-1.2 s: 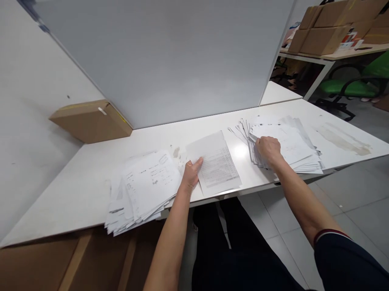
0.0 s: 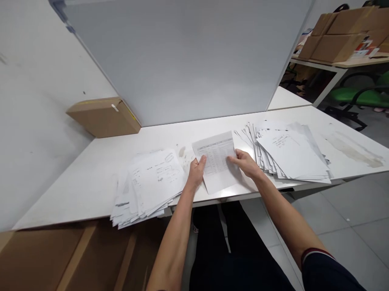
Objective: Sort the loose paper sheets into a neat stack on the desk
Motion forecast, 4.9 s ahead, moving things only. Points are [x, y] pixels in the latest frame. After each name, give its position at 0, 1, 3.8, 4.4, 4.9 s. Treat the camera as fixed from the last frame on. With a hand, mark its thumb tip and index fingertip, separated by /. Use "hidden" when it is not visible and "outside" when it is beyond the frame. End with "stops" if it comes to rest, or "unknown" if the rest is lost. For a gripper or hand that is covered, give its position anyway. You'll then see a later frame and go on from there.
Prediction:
paper sheet with printed table: [216, 162] [225, 154] [160, 180] stops
left hand: [206, 155]/[209, 152] [204, 161]/[195, 150] [202, 165]/[209, 153] stops
right hand: [228, 154]/[227, 151] [242, 149]/[239, 152] [212, 150]/[214, 153] [267, 145]/[268, 150] [271, 144]/[271, 147]

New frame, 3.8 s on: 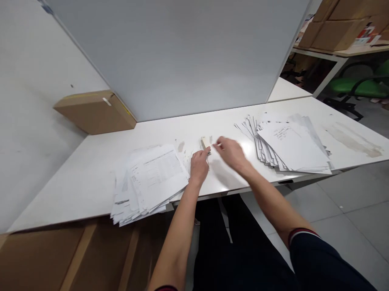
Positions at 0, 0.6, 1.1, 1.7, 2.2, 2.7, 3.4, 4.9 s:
worksheet with handwriting on the back: [292, 145] [296, 144] [298, 144] [246, 134] [222, 165] [221, 165] hidden hidden
white paper sheet with blank side: hidden hidden hidden [304, 145] [295, 146] [267, 124] [220, 163] [221, 158]
left hand: [202, 160]/[209, 148] [202, 160]/[209, 148] [202, 159]/[209, 147] [209, 155]/[201, 141] [208, 153]/[208, 154] [208, 154]/[209, 154] [206, 153]/[209, 153] [210, 162]/[208, 156]
right hand: [212, 144]/[215, 147] [268, 138]/[269, 143] [272, 137]/[272, 140] [262, 134]/[259, 135] [261, 138]/[268, 135] [305, 114]/[296, 125] [230, 141]/[230, 146] [238, 153]/[237, 156]

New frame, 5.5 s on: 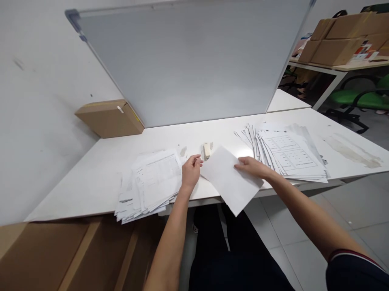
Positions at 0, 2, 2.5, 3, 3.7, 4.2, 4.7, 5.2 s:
white paper sheet with blank side: [231, 178] hidden [164, 174] stops
printed worksheet with blank back: [292, 153] [292, 153] [292, 153] [289, 149] [247, 133] [217, 157] [217, 158] [209, 158]
worksheet with four printed boxes: hidden hidden hidden hidden [296, 152] [296, 152] [294, 153] [241, 153]

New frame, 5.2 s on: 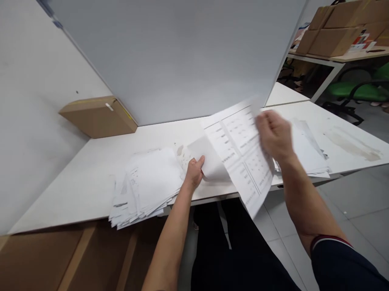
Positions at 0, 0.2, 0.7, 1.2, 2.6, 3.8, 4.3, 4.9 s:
worksheet with four printed boxes: [242, 154] [225, 154] [217, 155] [213, 151] [230, 163] [230, 171] [170, 173] [157, 177]
left hand: [205, 156]/[206, 156] [202, 153]/[208, 154] [204, 152]/[208, 150] [203, 156]/[202, 151] [203, 159]/[203, 159] [199, 166]/[206, 154] unknown
right hand: [260, 119]/[255, 127] [232, 132]/[232, 135] [229, 145]/[227, 144] [226, 151]/[222, 147] [232, 149]/[234, 153] [237, 164]/[237, 165] [189, 161]/[187, 162] [238, 139]/[242, 135]

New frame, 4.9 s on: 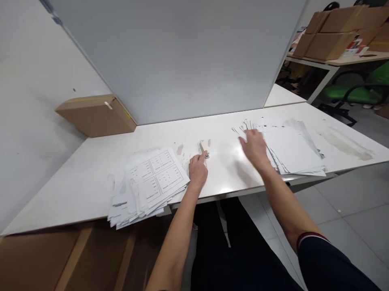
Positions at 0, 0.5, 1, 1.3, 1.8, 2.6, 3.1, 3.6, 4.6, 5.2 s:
worksheet with four printed boxes: [290, 149] [293, 147] [288, 149] [227, 151] [224, 168] [223, 168] hidden hidden hidden hidden
printed worksheet with blank back: hidden hidden hidden [291, 146] [289, 147] [268, 132] [224, 168] [217, 163] [227, 154] [235, 165]
left hand: [201, 164]/[206, 152] [202, 163]/[206, 151] [203, 162]/[205, 150] [208, 162]/[210, 154] [207, 159]/[206, 164] [209, 158]/[210, 158] [205, 157]/[208, 157] [202, 156]/[202, 162] [209, 162]/[202, 154] [201, 155]/[202, 156]
right hand: [238, 139]/[242, 135] [270, 145]/[270, 147] [265, 144]/[263, 147] [250, 145]/[247, 150] [260, 141]/[266, 138] [279, 131]/[276, 134] [235, 145]/[233, 147] [229, 154]/[228, 154] [247, 148]/[239, 153] [240, 155]/[243, 158]

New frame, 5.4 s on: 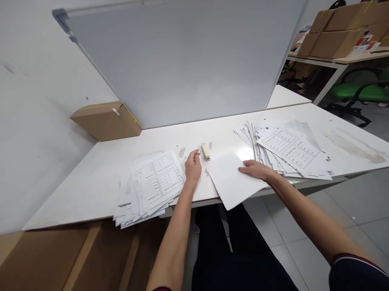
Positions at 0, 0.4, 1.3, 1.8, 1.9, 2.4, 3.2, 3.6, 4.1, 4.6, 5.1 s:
printed worksheet with blank back: [234, 179] [232, 174] [231, 173] [176, 172] [174, 173] [164, 176] stops
printed worksheet with blank back: [290, 147] [290, 147] [290, 147] [290, 147] [290, 147] [290, 147] [287, 146] [254, 140] [221, 167] [224, 169] [216, 170]
printed worksheet with blank back: hidden hidden hidden hidden hidden hidden hidden [292, 142] [292, 142] [289, 146] [245, 159]
left hand: [199, 155]/[200, 150] [201, 159]/[205, 150] [199, 164]/[207, 154] unknown
right hand: [238, 168]/[240, 171] [238, 167]/[240, 170] [236, 165]/[239, 168] [194, 160]/[197, 162] unknown

